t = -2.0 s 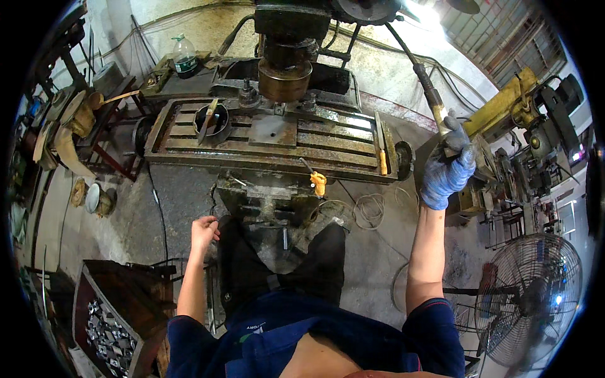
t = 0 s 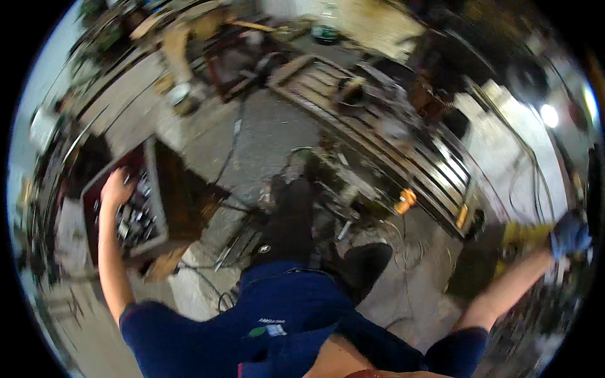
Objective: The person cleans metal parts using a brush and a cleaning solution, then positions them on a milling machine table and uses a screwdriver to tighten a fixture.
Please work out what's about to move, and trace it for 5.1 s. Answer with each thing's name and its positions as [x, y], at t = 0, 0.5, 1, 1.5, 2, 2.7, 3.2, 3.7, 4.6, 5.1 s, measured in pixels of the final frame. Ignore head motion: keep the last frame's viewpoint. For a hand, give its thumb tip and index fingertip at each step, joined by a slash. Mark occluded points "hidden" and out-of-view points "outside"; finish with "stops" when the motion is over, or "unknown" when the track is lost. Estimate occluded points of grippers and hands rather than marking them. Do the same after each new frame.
machine feed lever with wrapped handle: [569, 189] [584, 148] [584, 148] [584, 148] [584, 148] [584, 148] [584, 148] [584, 148] [564, 165] [549, 171]
orange air blow gun: [406, 198] [406, 198] [402, 193] [414, 173] [410, 158] [425, 188] [405, 197] stops
small metal block: hidden [121, 187] [230, 154] [318, 151] [326, 159] [398, 135] [399, 127] [407, 119] stops
left hand: [132, 181]/[126, 169] [119, 183]/[112, 179] [218, 155]/[225, 131] [315, 153]/[312, 149] [331, 146]/[326, 153] [392, 136]/[393, 131] [394, 130]/[395, 125] [401, 124]/[401, 120] [399, 120]/[397, 112] [401, 121]/[397, 114]

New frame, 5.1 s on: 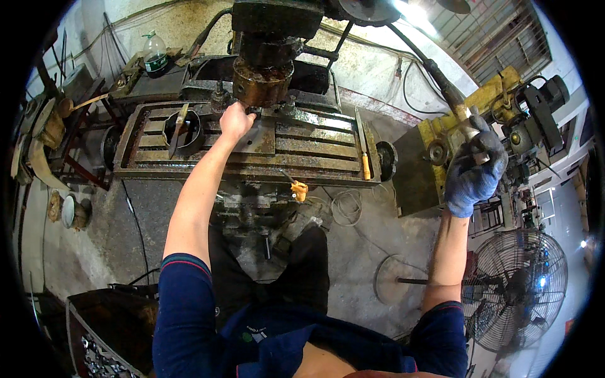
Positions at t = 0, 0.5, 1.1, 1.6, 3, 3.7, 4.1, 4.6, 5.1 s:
machine feed lever with wrapped handle: [450, 92] [449, 89] [445, 94] [440, 91] [438, 90] [425, 96] [416, 99] [421, 100] [431, 89]
wooden-handled oil brush: [178, 129] [178, 129] [178, 129] [178, 129] [237, 120] [249, 133] [249, 134] [247, 133] [244, 126]
left hand: [253, 116]/[246, 112] [252, 116]/[241, 113] [252, 117]/[241, 115] [248, 119]/[244, 114] [229, 125]/[228, 122] [235, 141]/[237, 137] [232, 143]/[233, 138] [230, 139]/[231, 137] [229, 133]/[229, 131]
right hand: [504, 157]/[482, 138] [500, 147]/[480, 129] [495, 151]/[470, 134] [484, 154]/[464, 138] [492, 156]/[468, 145] [468, 161]/[446, 152] [454, 166]/[430, 161] [464, 164]/[440, 159] [484, 149]/[464, 133]

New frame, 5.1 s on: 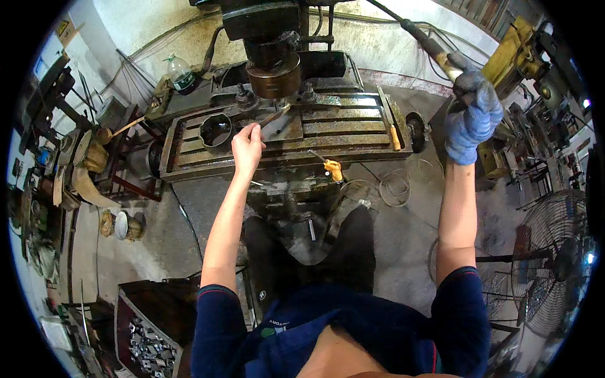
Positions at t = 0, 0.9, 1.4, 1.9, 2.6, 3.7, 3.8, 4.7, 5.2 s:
machine feed lever with wrapped handle: [429, 45] outside outside stops
orange air blow gun: [333, 168] [333, 168] [333, 168] [334, 166] [323, 212] [322, 131] [326, 128] [312, 171] [306, 181]
wooden-handled oil brush: [270, 118] [255, 115] [209, 121] [216, 131] stops
left hand: [258, 126]/[259, 125] [250, 122]/[248, 120] [202, 136]/[200, 133] [211, 151]/[204, 147] [275, 181]/[280, 183] [195, 289]/[197, 282] [186, 303]/[185, 293] [148, 325]/[141, 316] [137, 322]/[136, 325]

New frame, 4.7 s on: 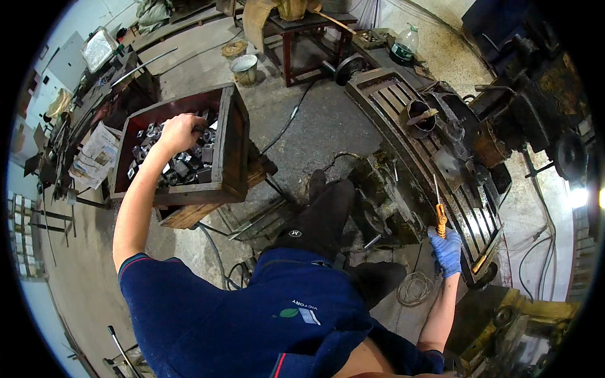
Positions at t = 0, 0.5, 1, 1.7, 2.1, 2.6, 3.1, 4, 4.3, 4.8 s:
orange air blow gun: [441, 217] [431, 218] [415, 233] [471, 235] [438, 229] stops
small metal block: [199, 126] [197, 119] [377, 155] [443, 166] [451, 158] [462, 159] stops
left hand: [198, 134]/[202, 122] [195, 121]/[191, 121] [354, 135]/[360, 137] [439, 170]/[436, 165] [441, 163]/[445, 160] [454, 163]/[456, 159] [456, 160]/[460, 151] [455, 159]/[450, 152] [455, 159]/[450, 152] [451, 156]/[454, 147]
right hand: [430, 231]/[433, 237] [421, 234]/[426, 236] [402, 250]/[410, 242] [453, 243]/[457, 239] [430, 232]/[433, 237] [451, 256]/[453, 258] unknown

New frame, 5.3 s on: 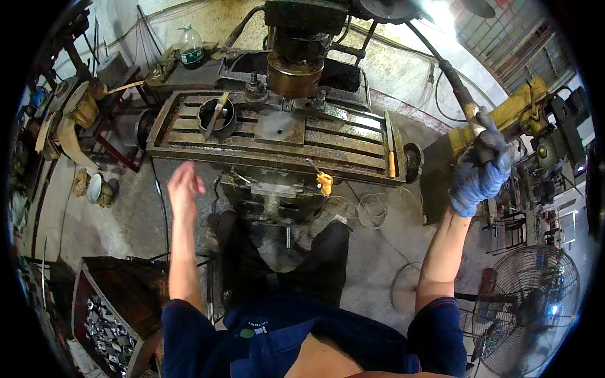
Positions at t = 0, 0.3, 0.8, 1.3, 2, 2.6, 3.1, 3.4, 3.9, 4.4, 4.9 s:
machine feed lever with wrapped handle: [460, 92] [456, 96] [450, 107] [440, 97] [464, 94] [508, 92] [511, 51] [511, 33] stops
orange air blow gun: [324, 180] [324, 180] [324, 180] [324, 180] [324, 180] [324, 180] [324, 180] [324, 180] [326, 178] [328, 166] [312, 125]
small metal block: hidden hidden hidden hidden hidden hidden hidden [99, 301] [72, 280] [230, 220] [230, 231]
left hand: [196, 170]/[197, 167] [216, 243]/[218, 242] [221, 256]/[225, 256] [230, 268]/[222, 262] [91, 305]/[85, 299] [106, 303]/[100, 298] [107, 306]/[108, 302] [103, 301]/[99, 297] [69, 284]/[69, 280] [224, 217]/[231, 213] [229, 228]/[232, 226]
right hand: [508, 151]/[482, 137] [496, 160]/[472, 144] [479, 163]/[455, 153] [472, 159]/[450, 148] [485, 124]/[487, 113] [526, 103]/[524, 91] [540, 85]/[547, 83] [385, 167]/[381, 162] [314, 187]/[316, 185] [328, 181]/[342, 171] [314, 140]/[330, 141]

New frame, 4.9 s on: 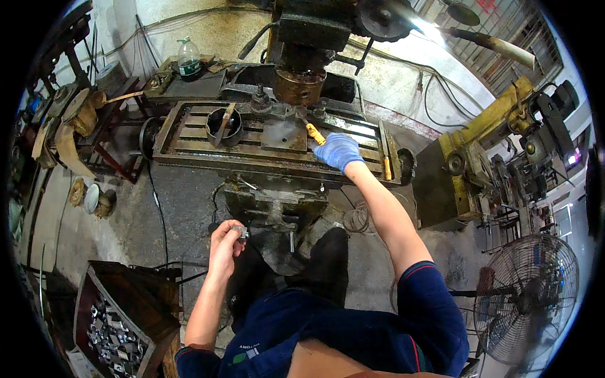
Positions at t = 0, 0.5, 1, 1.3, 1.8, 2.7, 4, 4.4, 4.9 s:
machine feed lever with wrapped handle: [484, 41] [484, 41] [484, 41] [484, 41] [484, 41] [465, 74] [451, 92] [447, 93] [447, 96]
orange air blow gun: [314, 133] [323, 194] [341, 167] [326, 185] stops
small metal block: [241, 232] [262, 199] [291, 130] [283, 132] [289, 116] stops
left hand: [239, 230]/[242, 228] [260, 196]/[263, 194] [284, 139]/[287, 128] [280, 138]/[281, 129] [288, 124]/[286, 119] [285, 120]/[279, 115] stops
right hand: [317, 146]/[331, 148] [328, 207]/[339, 205] [332, 180]/[332, 174] [322, 188]/[329, 189] [363, 196]/[366, 193] [525, 116]/[509, 99] [485, 136]/[479, 120] [482, 133]/[475, 123] [477, 133]/[470, 124]

